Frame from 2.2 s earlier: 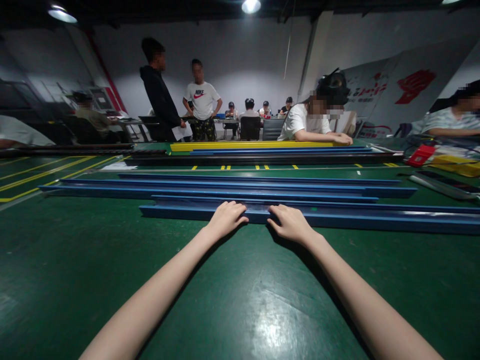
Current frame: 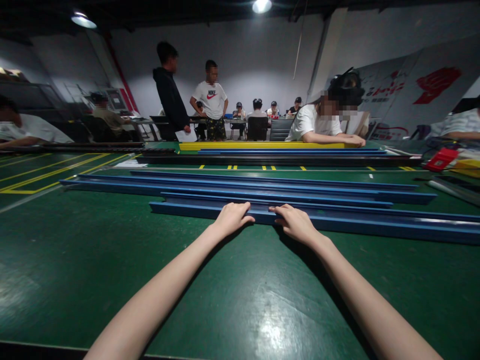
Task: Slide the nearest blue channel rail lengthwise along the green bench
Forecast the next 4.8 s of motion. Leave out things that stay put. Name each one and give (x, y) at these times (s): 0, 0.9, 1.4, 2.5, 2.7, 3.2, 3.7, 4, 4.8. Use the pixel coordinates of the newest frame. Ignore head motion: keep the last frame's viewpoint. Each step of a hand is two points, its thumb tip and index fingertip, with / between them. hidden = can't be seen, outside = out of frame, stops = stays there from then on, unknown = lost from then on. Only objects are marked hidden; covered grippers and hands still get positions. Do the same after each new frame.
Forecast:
long blue channel rail: (324, 219) (323, 219) (333, 220) (334, 220) (334, 220) (335, 220) (335, 220) (334, 220) (340, 220)
right hand: (278, 220)/(270, 210) (272, 217)/(279, 220) (288, 217)/(294, 221) (272, 221)/(274, 216) (273, 220)/(275, 217) (272, 220)/(274, 217) (269, 218)/(273, 216) (271, 216)/(275, 218) (284, 218)/(287, 221)

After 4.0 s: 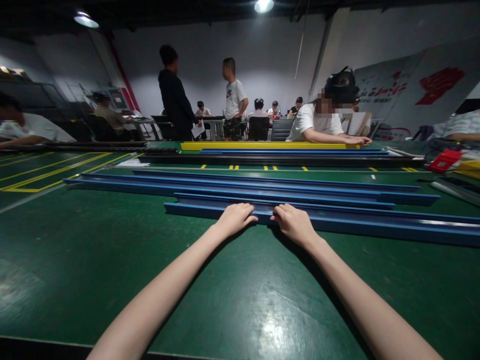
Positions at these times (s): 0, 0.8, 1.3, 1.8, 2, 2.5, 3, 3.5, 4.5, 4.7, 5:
long blue channel rail: (336, 221) (341, 221) (345, 222) (345, 222) (345, 221) (351, 222) (354, 222) (355, 222) (351, 223) stops
left hand: (258, 219)/(253, 215) (257, 220)/(251, 214) (254, 220)/(246, 214) (255, 218)/(246, 215) (254, 219)/(245, 215) (243, 222)/(240, 214) (245, 220)/(241, 215) stops
right hand: (272, 216)/(276, 218) (285, 218)/(288, 221) (290, 219)/(294, 222) (270, 221)/(276, 218) (271, 219)/(276, 219) (280, 219)/(284, 220) (285, 219)/(289, 220) (285, 220)/(289, 220) (286, 221)/(289, 221) stops

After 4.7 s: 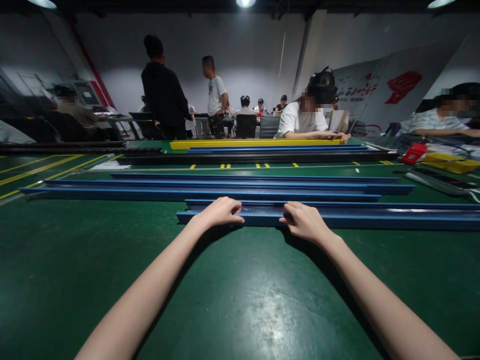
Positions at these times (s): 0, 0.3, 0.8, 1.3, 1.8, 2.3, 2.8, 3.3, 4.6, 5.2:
long blue channel rail: (343, 216) (341, 216) (340, 215) (338, 215) (335, 215) (334, 215) (335, 215) (335, 215) (333, 216) (330, 215)
left hand: (244, 221)/(235, 217) (245, 221)/(236, 216) (246, 221)/(233, 216) (226, 222)/(216, 216) (227, 223)/(216, 216) (226, 224)/(219, 215) (227, 223)/(217, 215) (228, 221)/(215, 216) (229, 221)/(215, 221) (206, 219)/(202, 210)
right hand: (283, 218)/(287, 219) (284, 218)/(288, 219) (283, 218)/(288, 218) (282, 218)/(288, 218) (265, 219)/(273, 218) (251, 219)/(260, 218) (250, 219)/(259, 217) (251, 219)/(258, 217) (248, 225)/(256, 216) (247, 223)/(252, 214)

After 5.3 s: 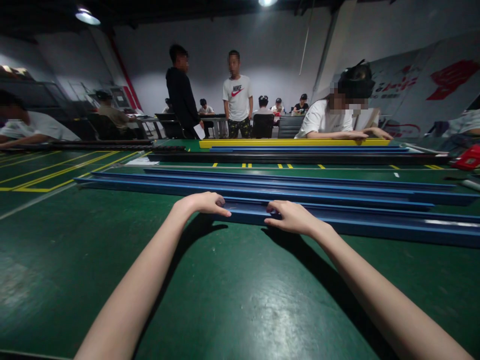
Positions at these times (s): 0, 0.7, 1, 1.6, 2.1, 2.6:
long blue channel rail: (366, 223) (365, 223) (368, 222) (374, 224) (376, 224) (383, 225)
left hand: (231, 216)/(225, 209) (223, 216)/(219, 206) (232, 215)/(229, 209) (244, 224)/(242, 215) (283, 230)/(278, 221) (306, 227)/(299, 222)
right hand: (266, 220)/(268, 214) (264, 222)/(263, 219) (263, 221)/(262, 219) (270, 221)/(270, 219) (292, 220)/(297, 221) (328, 223)/(332, 229)

